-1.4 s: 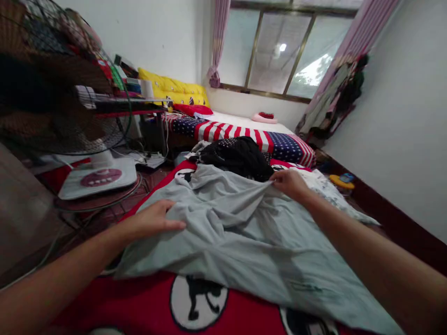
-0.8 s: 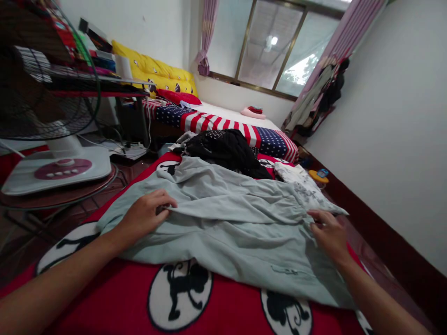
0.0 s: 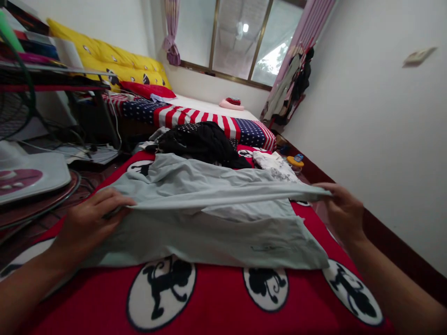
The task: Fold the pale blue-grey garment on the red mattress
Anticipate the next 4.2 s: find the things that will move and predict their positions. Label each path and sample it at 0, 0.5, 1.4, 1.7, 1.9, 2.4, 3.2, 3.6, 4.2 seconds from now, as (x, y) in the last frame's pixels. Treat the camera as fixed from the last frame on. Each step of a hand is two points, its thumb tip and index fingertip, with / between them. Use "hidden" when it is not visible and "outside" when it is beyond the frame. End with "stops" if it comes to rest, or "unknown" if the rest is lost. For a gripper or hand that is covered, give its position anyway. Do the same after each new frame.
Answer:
pale blue-grey garment: (199, 212) (205, 215) (209, 204) (208, 205) (211, 214) (194, 200) (201, 207) (214, 213) (215, 214)
left hand: (129, 210)/(136, 206) (126, 224)/(134, 223) (90, 245)/(87, 245) (103, 223)/(108, 219) (157, 241)/(166, 232) (211, 226)/(222, 215) (209, 231)/(222, 218) (208, 220)/(217, 212) (185, 168)/(188, 165)
right hand: (318, 205)/(311, 197) (285, 216)/(279, 215) (207, 233)/(204, 228) (204, 227)/(201, 226) (195, 245)/(193, 249) (243, 227)/(240, 217) (272, 225)/(276, 215) stops

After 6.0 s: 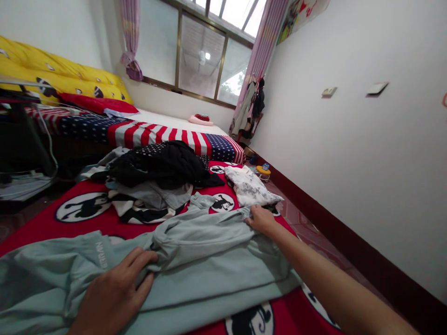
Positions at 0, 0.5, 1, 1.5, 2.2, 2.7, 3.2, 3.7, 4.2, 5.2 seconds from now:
pale blue-grey garment: (182, 265) (174, 262) (175, 273) (174, 274) (176, 259) (171, 281) (182, 276) (174, 270) (182, 269) (179, 273)
left hand: (147, 272)/(156, 262) (129, 197)/(135, 192) (138, 264)/(132, 258) (169, 257)/(171, 261) (173, 275)/(177, 273) outside (93, 236)/(58, 219) (40, 243)/(52, 231) (98, 226)/(99, 222) (142, 261)/(143, 227)
right hand: (247, 220)/(250, 214) (276, 192)/(277, 195) (271, 223)/(270, 217) (220, 210)/(222, 216) (194, 159)/(199, 160) (263, 221)/(251, 225) (213, 232)/(212, 226) (200, 211)/(202, 215) (200, 214)/(203, 218) (201, 214)/(202, 217)

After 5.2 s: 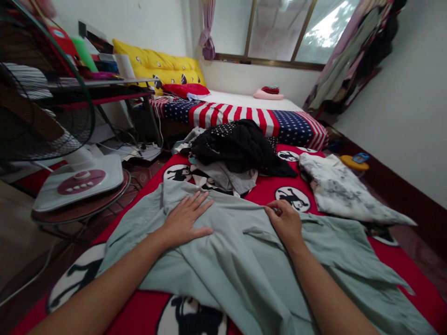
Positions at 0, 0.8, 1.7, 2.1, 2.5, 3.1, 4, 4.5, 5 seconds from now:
pale blue-grey garment: (241, 256) (234, 252) (234, 251) (235, 256) (239, 257) (241, 257) (241, 257) (237, 253) (231, 252)
left hand: (212, 231)/(213, 202) (191, 280)/(202, 262) (198, 245)/(201, 242) (204, 243)/(203, 243) (209, 221)/(206, 219) (199, 214)/(199, 213) (199, 194)/(196, 193) (237, 256)/(238, 216) (235, 256)/(236, 216)
right hand: (267, 206)/(267, 209) outside outside outside/(377, 327) (301, 319)/(292, 301) unknown

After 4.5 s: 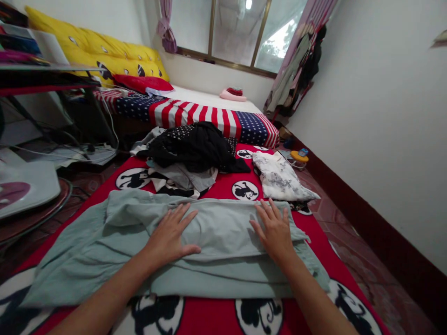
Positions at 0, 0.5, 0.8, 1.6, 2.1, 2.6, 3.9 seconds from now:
pale blue-grey garment: (196, 244) (192, 245) (190, 246) (201, 248) (209, 244) (210, 243) (187, 245)
left hand: (198, 247)/(198, 212) (196, 247)/(196, 212) (196, 248)/(196, 212) (140, 221)/(146, 204) (111, 223)/(129, 198) (104, 210)/(123, 205) (194, 235)/(202, 217)
right hand: (254, 218)/(253, 205) (268, 220)/(273, 208) (284, 215)/(287, 206) (226, 228)/(225, 212) (183, 248)/(173, 231) (182, 252)/(173, 234) (195, 246)/(193, 232)

